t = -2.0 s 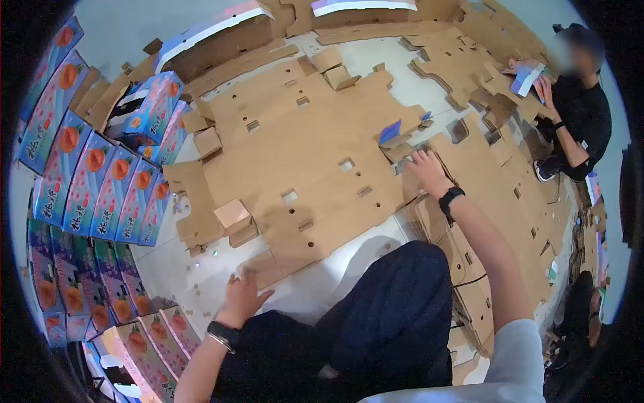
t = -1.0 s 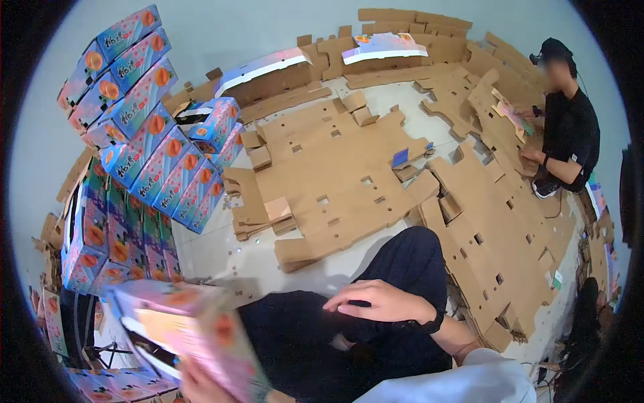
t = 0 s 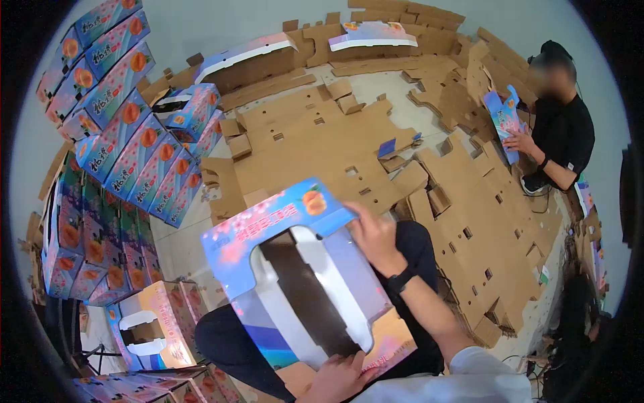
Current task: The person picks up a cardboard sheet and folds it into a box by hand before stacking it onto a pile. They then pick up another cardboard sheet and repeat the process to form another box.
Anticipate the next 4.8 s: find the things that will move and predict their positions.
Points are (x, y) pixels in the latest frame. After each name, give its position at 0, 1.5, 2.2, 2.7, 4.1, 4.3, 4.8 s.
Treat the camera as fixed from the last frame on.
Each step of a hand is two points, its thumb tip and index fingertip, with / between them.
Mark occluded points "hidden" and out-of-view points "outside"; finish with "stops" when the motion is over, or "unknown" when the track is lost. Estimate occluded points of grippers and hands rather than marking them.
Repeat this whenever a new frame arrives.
peach-print cardboard box: (307, 289) (333, 310) (323, 263) (315, 145) (309, 131) (306, 115) (322, 147)
left hand: (376, 368)/(360, 354) (311, 367)/(312, 358) (226, 357)/(221, 349) (195, 203)/(208, 204) (292, 221)/(282, 190) (299, 217)/(289, 185) (320, 220)/(325, 197)
right hand: (351, 222)/(350, 199) (389, 328)/(381, 322) (445, 239)/(444, 203) (350, 190)/(347, 188) (364, 133)/(363, 132) (356, 128)/(354, 117) (398, 165)/(396, 167)

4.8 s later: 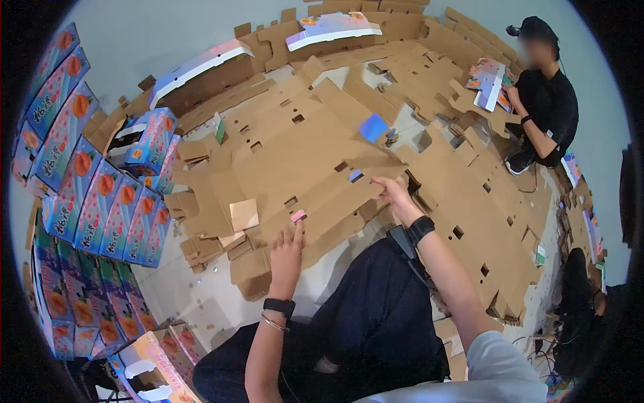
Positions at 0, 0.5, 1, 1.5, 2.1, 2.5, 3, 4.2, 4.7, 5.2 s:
peach-print cardboard box: (287, 166) (269, 148) (272, 161) (292, 162) (266, 130) (167, 69) (299, 204) (293, 206) (285, 206) (270, 191)
left hand: (296, 248)/(297, 223) (243, 241)/(246, 199) (269, 241)/(269, 214) (296, 246)/(304, 218) (235, 225)/(242, 182) (97, 207)/(76, 169) (304, 326)/(298, 296) (231, 269)/(258, 279) (278, 276)/(287, 278) (235, 251)/(235, 237)
right hand: (375, 175)/(372, 178) (324, 124)/(321, 125) (345, 145)/(341, 151) (379, 168)/(377, 171) (338, 96)/(333, 92) outside (436, 216)/(426, 213) (401, 196)/(410, 202) (382, 203)/(398, 200) (378, 140)/(376, 141)

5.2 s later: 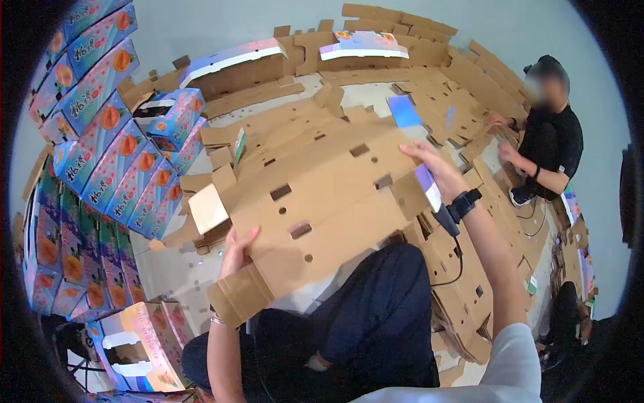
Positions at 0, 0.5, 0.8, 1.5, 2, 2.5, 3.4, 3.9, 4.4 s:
peach-print cardboard box: (302, 176) (293, 146) (289, 172) (295, 170) (296, 169) (293, 173) stops
left hand: (257, 228)/(257, 217) (258, 215)/(257, 210) (245, 248)/(239, 251) (270, 288)/(261, 257) (271, 290)/(263, 258) (243, 222)/(235, 203) (212, 250)/(191, 242) (190, 225)/(191, 230) (220, 227)/(206, 214)
right hand: (404, 147)/(401, 149) (389, 147)/(388, 150) (381, 177)/(383, 189) (403, 194)/(408, 202) (368, 158)/(366, 144) (376, 176)/(384, 177) (365, 197)/(368, 180) (361, 200)/(364, 191) (361, 200)/(363, 191)

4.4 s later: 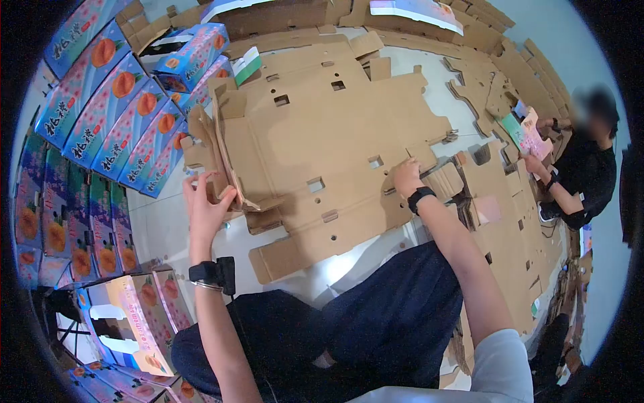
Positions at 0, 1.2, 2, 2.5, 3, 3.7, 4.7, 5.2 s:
peach-print cardboard box: (119, 326) hidden hidden hidden hidden (118, 332) hidden (375, 397)
left hand: (229, 192)/(213, 173) (283, 115)/(276, 99) (235, 111)/(219, 106) (252, 223)/(245, 190) (252, 227)/(244, 195) (127, 318)/(126, 319) outside outside
right hand: (400, 178)/(404, 168) (326, 99)/(331, 85) (367, 99)/(370, 86) (409, 138)/(423, 129) (389, 156)/(395, 150) (352, 356)/(344, 341) (351, 373)/(341, 362) (403, 318)/(414, 269)

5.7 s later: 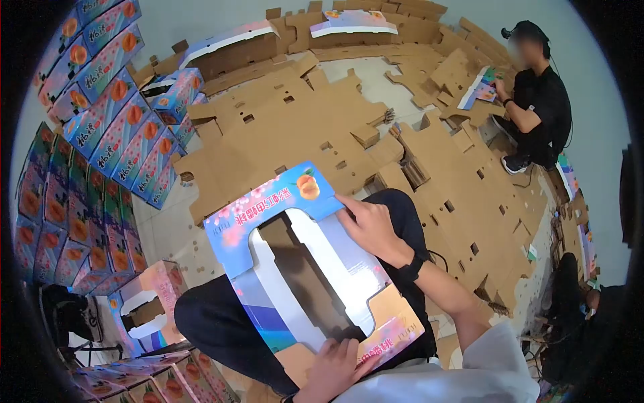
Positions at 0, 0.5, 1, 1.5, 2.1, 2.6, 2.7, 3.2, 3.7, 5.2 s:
peach-print cardboard box: (312, 277) (288, 290) (278, 291) (247, 324) (331, 283) (340, 276) (333, 277) (315, 249) (297, 121) (289, 131)
left hand: (377, 357)/(354, 346) (378, 359)/(356, 354) (374, 361)/(352, 357) (352, 365)/(342, 356) (294, 373)/(289, 376) (319, 340)/(308, 327) (270, 335)/(256, 322) (175, 330)/(164, 316) (144, 242)/(153, 230) (247, 226)/(231, 216)
right hand: (339, 214)/(340, 196) (277, 260)/(240, 254) (248, 284)/(246, 278) (193, 269)/(179, 264) (393, 318)/(394, 313) (348, 284)/(346, 274) (348, 263)/(363, 253) (433, 242)/(429, 226) (339, 159)/(336, 157) (318, 175)/(321, 183)

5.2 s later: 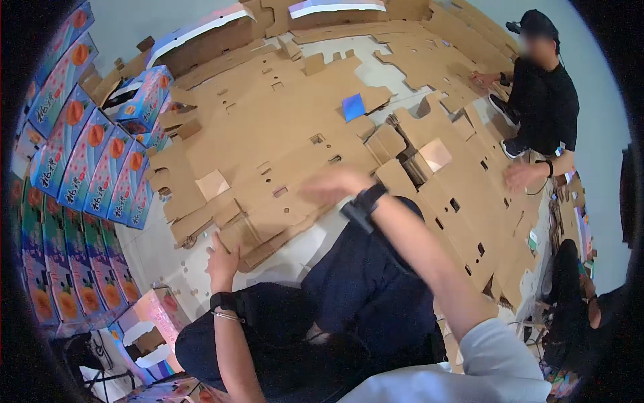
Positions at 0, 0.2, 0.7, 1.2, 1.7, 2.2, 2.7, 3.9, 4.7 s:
peach-print cardboard box: (274, 136) (275, 128) (272, 118) (267, 123) (253, 138) stops
peach-print cardboard box: (148, 338) (148, 338) (148, 338) (148, 338) (148, 338) (145, 318) (102, 297) (312, 303) (298, 279)
left hand: (236, 246)/(217, 235) (243, 249)/(226, 244) (227, 195)/(217, 174) (249, 233)/(239, 226) (147, 303)/(147, 306) (166, 319)/(161, 333) (85, 302)/(100, 294) (250, 338)/(270, 354) (243, 272)/(229, 260)
right hand: (313, 186)/(316, 193) (369, 161)/(372, 151) (347, 113)/(344, 105) (358, 141)/(357, 133) (326, 227)/(334, 224) (322, 349)/(325, 342) (297, 345)/(290, 339) (378, 274)/(388, 277) (292, 183)/(314, 185)

